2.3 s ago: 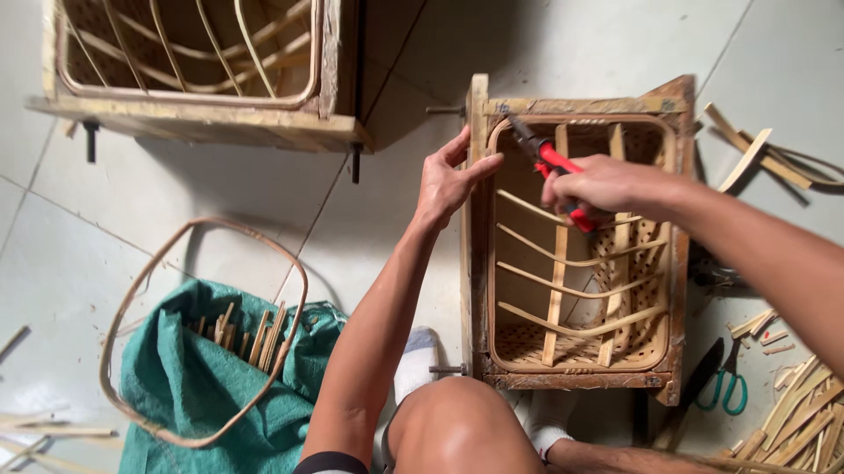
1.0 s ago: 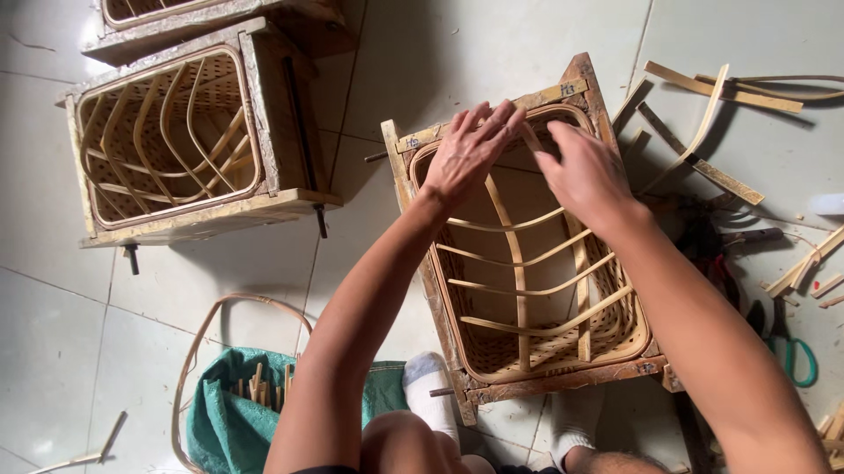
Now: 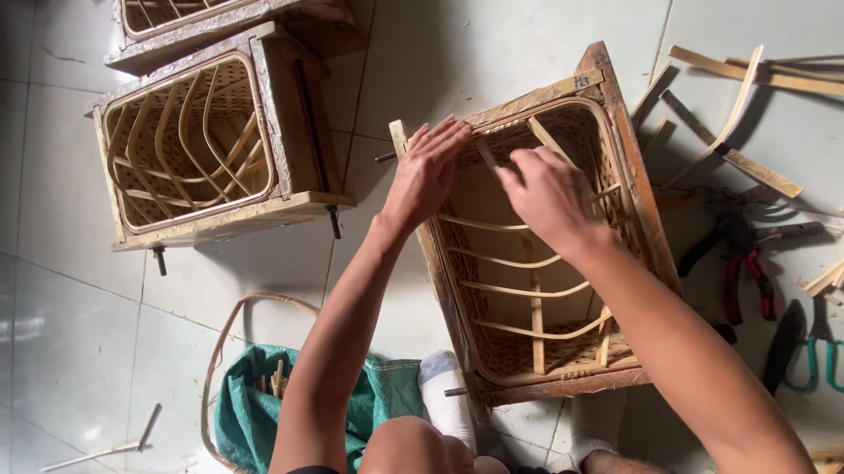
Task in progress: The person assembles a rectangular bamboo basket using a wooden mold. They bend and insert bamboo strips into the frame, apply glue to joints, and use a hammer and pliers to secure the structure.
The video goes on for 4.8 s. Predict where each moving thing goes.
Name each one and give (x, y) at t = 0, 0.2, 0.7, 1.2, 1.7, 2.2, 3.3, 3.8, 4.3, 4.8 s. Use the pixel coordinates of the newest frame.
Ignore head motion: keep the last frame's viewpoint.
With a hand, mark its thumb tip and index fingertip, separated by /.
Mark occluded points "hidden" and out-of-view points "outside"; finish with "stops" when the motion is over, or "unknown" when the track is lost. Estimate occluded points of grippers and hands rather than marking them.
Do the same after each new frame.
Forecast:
wooden mold with woven basket: (534, 240) (543, 247) (547, 248) (578, 262) (574, 267) (561, 269) (560, 252) (565, 234) (557, 233) (553, 227)
hammer with wooden handle: (719, 340) (719, 340) (719, 340) (719, 340) outside outside outside (762, 419) (750, 245) (694, 117)
long bent bamboo strip: (531, 263) (541, 273) (562, 293) (571, 242) stops
left hand: (453, 151)/(473, 122) (473, 164)/(497, 126) (497, 153)/(524, 129) (502, 411)/(538, 402) (499, 399)/(529, 383) (490, 401)/(519, 386) (496, 393)/(526, 375) (471, 316)/(470, 287) (469, 256)/(460, 225) (464, 247)/(452, 221)
right hand: (513, 167)/(519, 166) (504, 171)/(505, 169) (537, 168)/(529, 169) (728, 427)/(736, 412) (701, 426)/(710, 417) (646, 471)/(647, 450) (682, 449)/(686, 435) (730, 367)/(726, 353) (728, 225)/(716, 216) (688, 107)/(672, 124)

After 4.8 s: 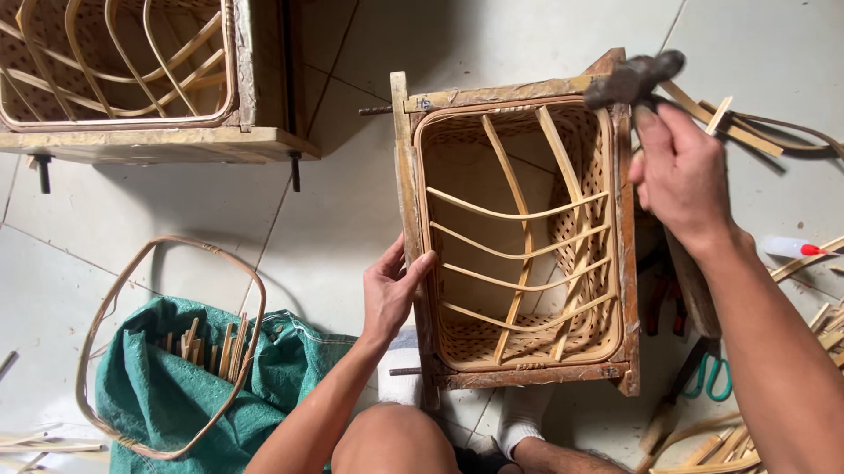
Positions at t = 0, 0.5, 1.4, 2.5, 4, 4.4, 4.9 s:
wooden mold with woven basket: (517, 234) (519, 242) (541, 225) (548, 289) (532, 267) (518, 254) (523, 272)
hammer with wooden handle: (657, 138) (535, 127) (442, 303) outside (624, 424) stops
left hand: (429, 258)/(412, 228) (427, 262)/(410, 232) (438, 366)/(424, 298) (469, 414)/(491, 400) (439, 157)/(427, 110) (418, 141)/(420, 113) (420, 167)/(415, 141)
right hand: (640, 119)/(623, 133) (522, 115)/(525, 126) (458, 287)/(438, 246) (575, 453)/(580, 422) (609, 407)/(627, 395) (729, 346)/(750, 342) (789, 236)/(803, 233)

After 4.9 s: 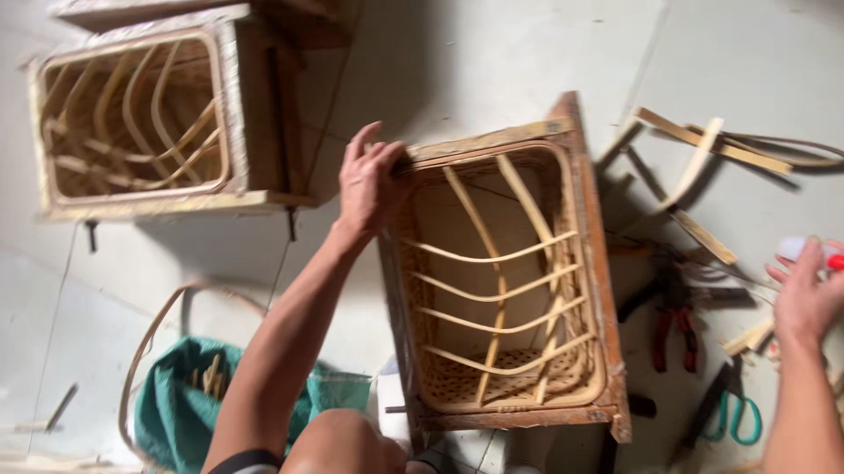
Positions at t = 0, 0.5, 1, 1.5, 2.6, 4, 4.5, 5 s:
glue bottle with red cap: (807, 253) (543, 174) (516, 146) (512, 140) (574, 136) (650, 141) (639, 248) (628, 242)
left hand: (409, 173)/(404, 149) (416, 177)/(371, 139) (425, 173)/(377, 134) (427, 173)/(379, 133) (424, 173)/(380, 132) (417, 179)/(380, 137) (413, 175)/(383, 130) (412, 172)/(385, 125)
right hand: (803, 248)/(820, 245) (528, 207)/(530, 165) (504, 169)/(493, 133) (498, 152)/(489, 134) (557, 153)/(561, 130) (636, 154)/(643, 132) (625, 246)/(626, 250) (620, 242)/(621, 254)

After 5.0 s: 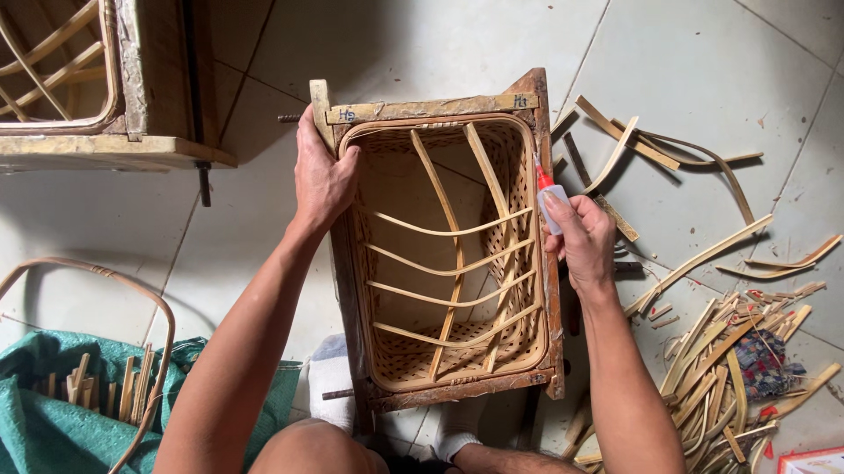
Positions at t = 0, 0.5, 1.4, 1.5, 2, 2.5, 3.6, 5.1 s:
wooden mold with woven basket: (446, 250) (446, 244) (445, 243) (445, 241) (440, 238) (441, 230) hidden (472, 240)
glue bottle with red cap: (551, 204) (557, 251) (559, 290) (560, 297) (563, 335) (574, 369) (587, 412) (549, 369)
left hand: (351, 149)/(317, 99) (351, 146)/(318, 96) (350, 143)/(313, 93) (348, 143)/(312, 92) (345, 141)/(311, 90) (343, 134)/(309, 85) unknown
right hand: (554, 201)/(552, 213) (554, 250)/(554, 263) (557, 288)/(556, 301) (558, 296)/(556, 308) (561, 336)/(560, 347) (570, 370)/(568, 376) (576, 423)/(583, 404) (567, 392)/(563, 360)

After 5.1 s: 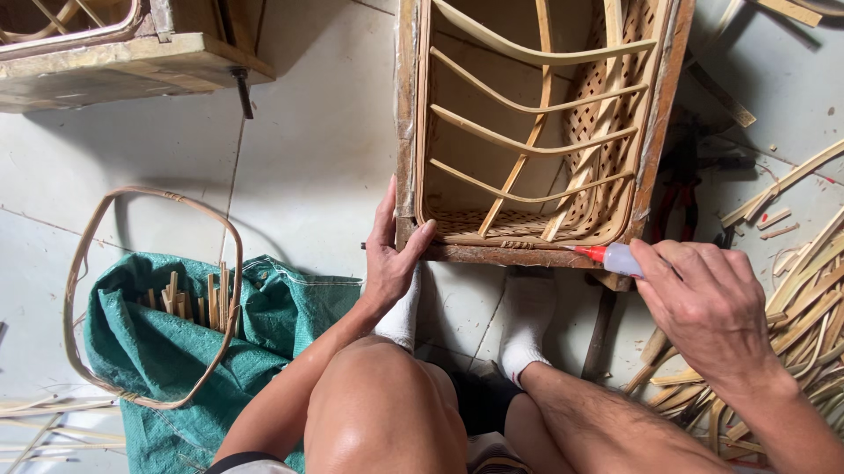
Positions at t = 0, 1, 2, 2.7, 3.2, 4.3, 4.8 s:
wooden mold with woven basket: (534, 112) (548, 109) (546, 107) (548, 105) (558, 90) (548, 79) (544, 58)
glue bottle with red cap: (620, 258) (567, 260) (533, 258) (521, 254) (485, 137) (433, 134) (424, 42)
left hand: (430, 228)/(393, 179) (420, 220)/(402, 182) (405, 215)/(409, 183) (407, 214)/(409, 182) (409, 210)/(413, 180) stops
right hand: (641, 284)/(639, 243) (588, 281)/(586, 245) (548, 283)/(543, 240) (540, 277)/(535, 237) (500, 120)/(479, 103) (451, 113)/(417, 103) (442, 10)/(413, 5)

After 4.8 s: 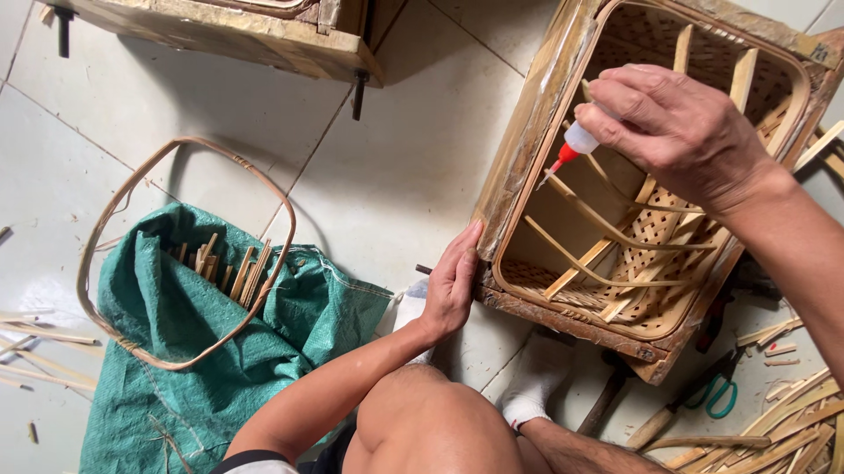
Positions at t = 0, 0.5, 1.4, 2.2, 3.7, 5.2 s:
wooden mold with woven basket: (653, 178) (655, 167) (645, 170) (638, 182) (617, 188) (611, 184)
glue bottle with red cap: (579, 140) (568, 129) (586, 78) (601, 42) outside (721, 42)
right hand: (608, 121)/(587, 108) (597, 111)/(570, 96) (618, 55)/(592, 45) (630, 21)/(607, 4) outside (737, 64)/(749, 32)

